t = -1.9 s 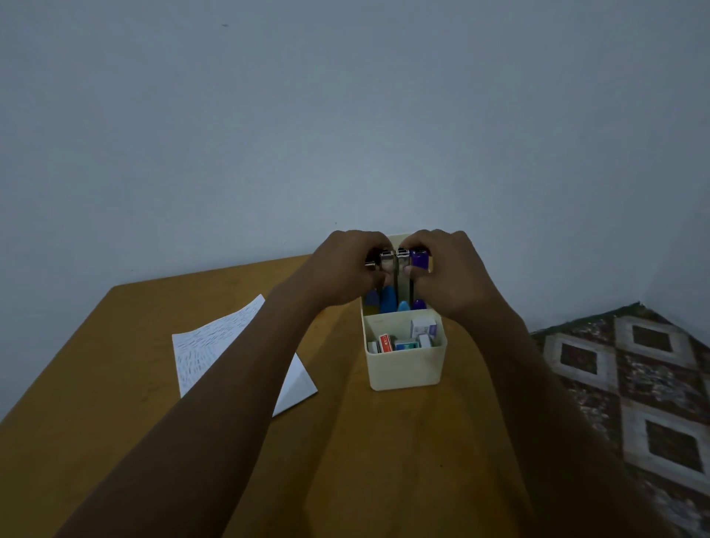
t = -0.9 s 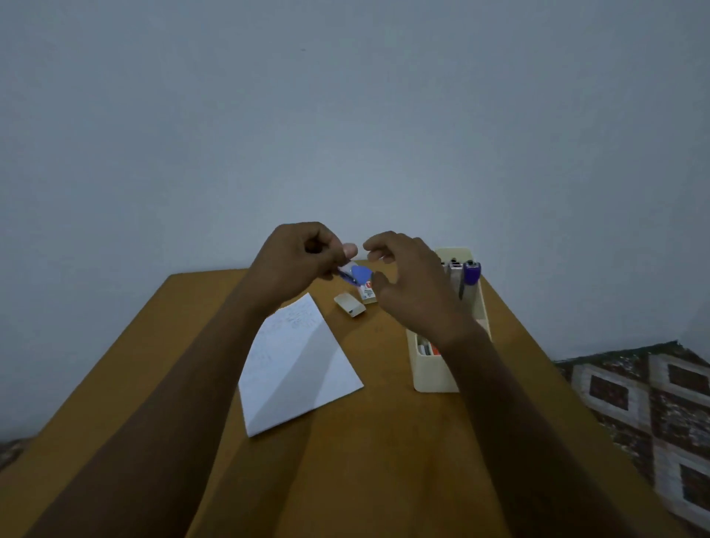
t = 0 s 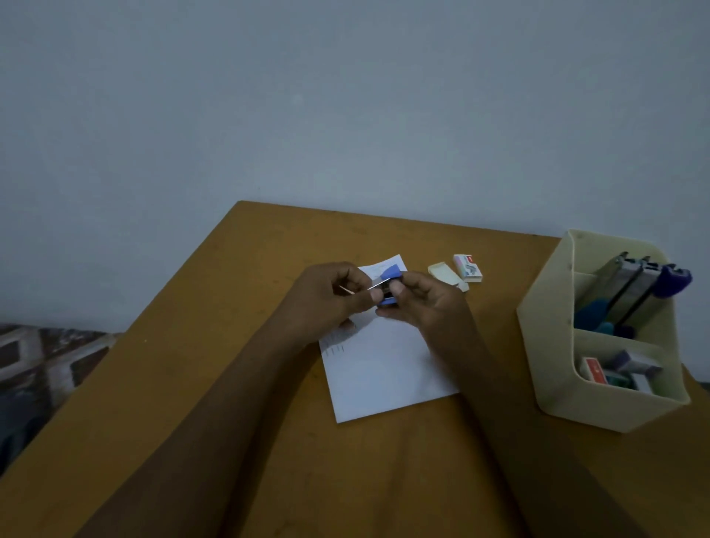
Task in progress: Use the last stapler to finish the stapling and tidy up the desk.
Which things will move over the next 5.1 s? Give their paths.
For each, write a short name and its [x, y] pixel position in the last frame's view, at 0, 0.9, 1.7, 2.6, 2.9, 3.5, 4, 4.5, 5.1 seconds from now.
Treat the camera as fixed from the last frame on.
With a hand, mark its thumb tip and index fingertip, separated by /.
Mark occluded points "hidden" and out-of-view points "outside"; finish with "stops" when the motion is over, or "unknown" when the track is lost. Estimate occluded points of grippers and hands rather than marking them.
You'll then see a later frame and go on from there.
small blue stapler: [383, 287] [384, 298] [382, 311] [385, 314] [382, 304] [387, 302] [390, 315] [373, 318] [380, 328]
left hand: [377, 293]/[372, 294] [380, 298]/[380, 298] [383, 308]/[385, 300] [381, 296]/[378, 295] [370, 289]/[366, 285] [390, 310]/[385, 326] [376, 298]/[380, 304] [358, 290]/[355, 301] [363, 298]/[361, 300]
right hand: [392, 286]/[381, 278] [389, 295]/[388, 298] [387, 294]/[384, 306] [388, 299]/[385, 296] [399, 292]/[394, 286] [409, 286]/[407, 274] [382, 304]/[388, 291] [386, 323]/[391, 307] [386, 373]/[396, 367]

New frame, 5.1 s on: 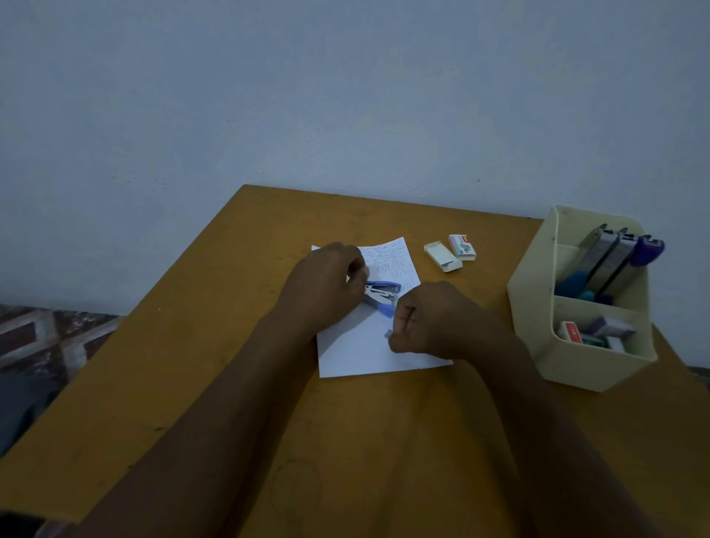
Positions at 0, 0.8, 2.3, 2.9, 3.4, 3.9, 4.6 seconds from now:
short gray strip of staples: [389, 335] outside hidden hidden hidden hidden hidden
left hand: [365, 267]/[363, 269] outside [566, 308]/[557, 326] [393, 253]/[399, 260] [378, 258]/[383, 263] [371, 263]/[378, 268] [382, 284]/[382, 272]
right hand: [385, 336]/[395, 333] outside [597, 383]/[577, 385] [443, 273]/[444, 246] [434, 277]/[439, 263] [435, 266]/[435, 261] [434, 252]/[435, 251]

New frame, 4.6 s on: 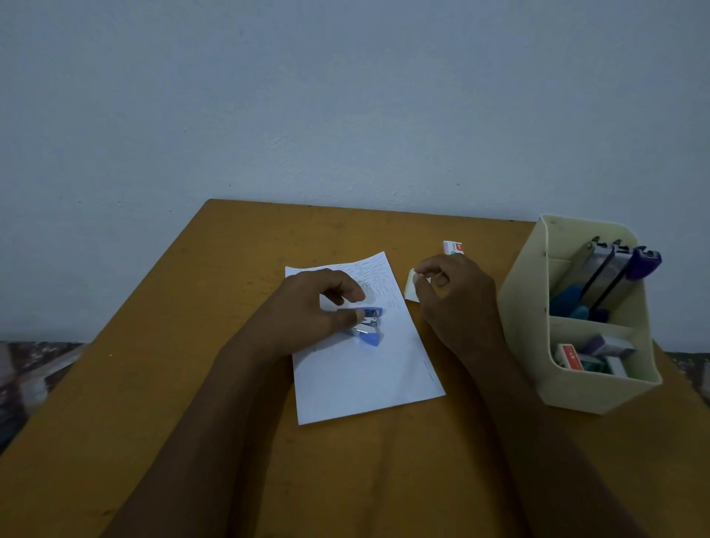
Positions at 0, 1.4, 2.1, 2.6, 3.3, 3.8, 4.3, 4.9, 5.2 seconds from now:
small blue stapler: [366, 324] [363, 305] [363, 302] [355, 304] stops
silver strip of staples: hidden hidden [386, 300] [395, 303] [389, 303] [394, 296] [377, 293] [371, 304] [370, 307]
left hand: [364, 310]/[364, 297] [369, 315]/[369, 296] [359, 303]/[364, 283] [349, 281]/[352, 275] [338, 297]/[354, 287] [356, 309]/[356, 295] [358, 309]/[356, 293] stops
right hand: [418, 271]/[419, 268] [384, 288]/[383, 291] [374, 303]/[374, 284] [378, 303]/[376, 297] [382, 303]/[381, 296] [395, 293]/[383, 280] [382, 288]/[384, 275] [373, 299]/[374, 286] [372, 303]/[373, 292]

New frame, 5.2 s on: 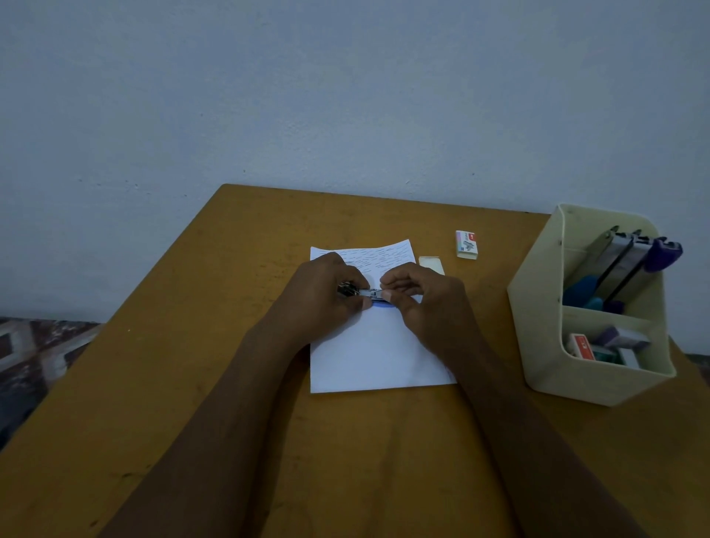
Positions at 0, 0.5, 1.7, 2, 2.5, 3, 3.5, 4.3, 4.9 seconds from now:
left hand: [370, 298]/[369, 281] [369, 297]/[368, 282] [369, 297]/[369, 280] [370, 297]/[370, 282] [370, 299]/[370, 284] [369, 296]/[370, 283] [368, 297]/[370, 285] [369, 298]/[369, 287] [370, 293]/[369, 262]
right hand: [382, 289]/[384, 278] [386, 295]/[390, 280] [392, 296]/[393, 276] [396, 288]/[395, 281] [398, 280]/[394, 274] [389, 292]/[390, 282] [386, 296]/[385, 279] [386, 297]/[384, 284] [389, 288]/[393, 264]

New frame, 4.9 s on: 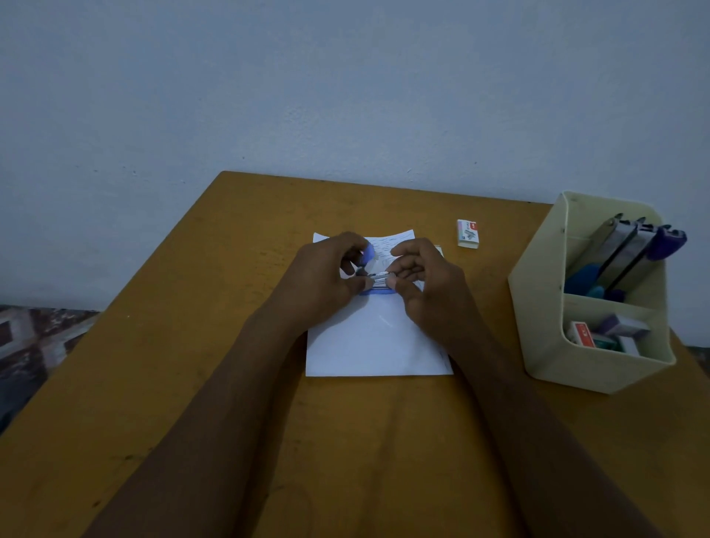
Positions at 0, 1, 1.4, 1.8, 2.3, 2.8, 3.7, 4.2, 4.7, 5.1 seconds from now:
small blue stapler: [374, 276] [337, 248] [328, 241] [323, 252] [323, 252] [325, 257] [322, 260] [321, 251] stops
white paper with rows of staples: [374, 307] [380, 304] [384, 291] [388, 275] [391, 272] [407, 248] [410, 250] [397, 260] [398, 264] [398, 267]
left hand: [371, 281]/[370, 250] [339, 261]/[348, 249] [338, 251]/[339, 258] [323, 215]/[341, 257] [347, 266]/[339, 244] [350, 267]/[340, 258] [327, 233]/[331, 276] [330, 249]/[329, 269] [327, 252]/[325, 263] [326, 250]/[323, 260]
right hand: [390, 276]/[394, 251] [389, 274]/[427, 263] [415, 254]/[431, 256] [430, 243]/[432, 248] [432, 241]/[441, 244] [455, 233]/[463, 236] [456, 236]/[465, 238] [442, 243]/[455, 247] stops

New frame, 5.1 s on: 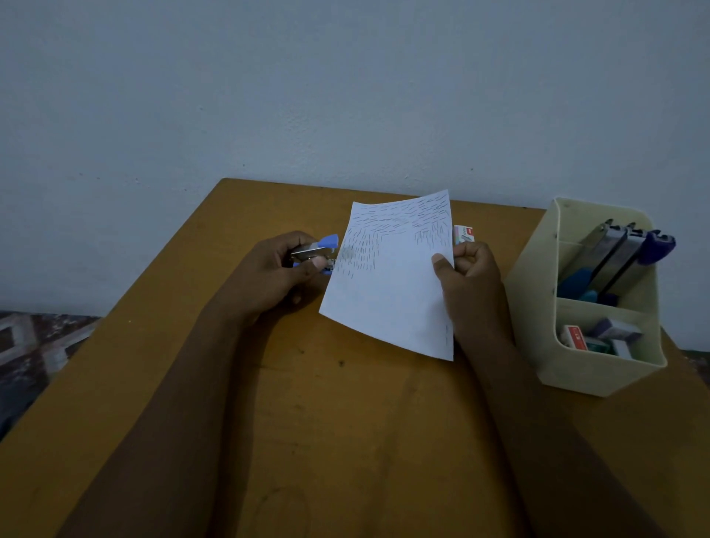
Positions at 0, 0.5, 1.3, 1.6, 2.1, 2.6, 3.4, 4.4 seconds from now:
small blue stapler: [315, 253] [318, 257] [319, 267] [328, 268] [330, 267] [331, 268] [330, 269] [326, 273]
white paper with rows of staples: [395, 272] [392, 272] [391, 266] [393, 265] [392, 260] stops
left hand: [324, 256]/[321, 265] [330, 262]/[322, 273] [339, 279]/[347, 259] [350, 278]/[361, 259] [354, 281]/[351, 247] [358, 284]/[363, 258] [358, 281]/[356, 258] [351, 287]/[357, 262]
right hand: [438, 251]/[452, 252] [435, 251]/[448, 251] [434, 250]/[447, 248] [435, 248]/[448, 248] [436, 245]/[443, 241] [436, 244]/[443, 238] [435, 245]/[431, 234] [434, 247]/[431, 234]

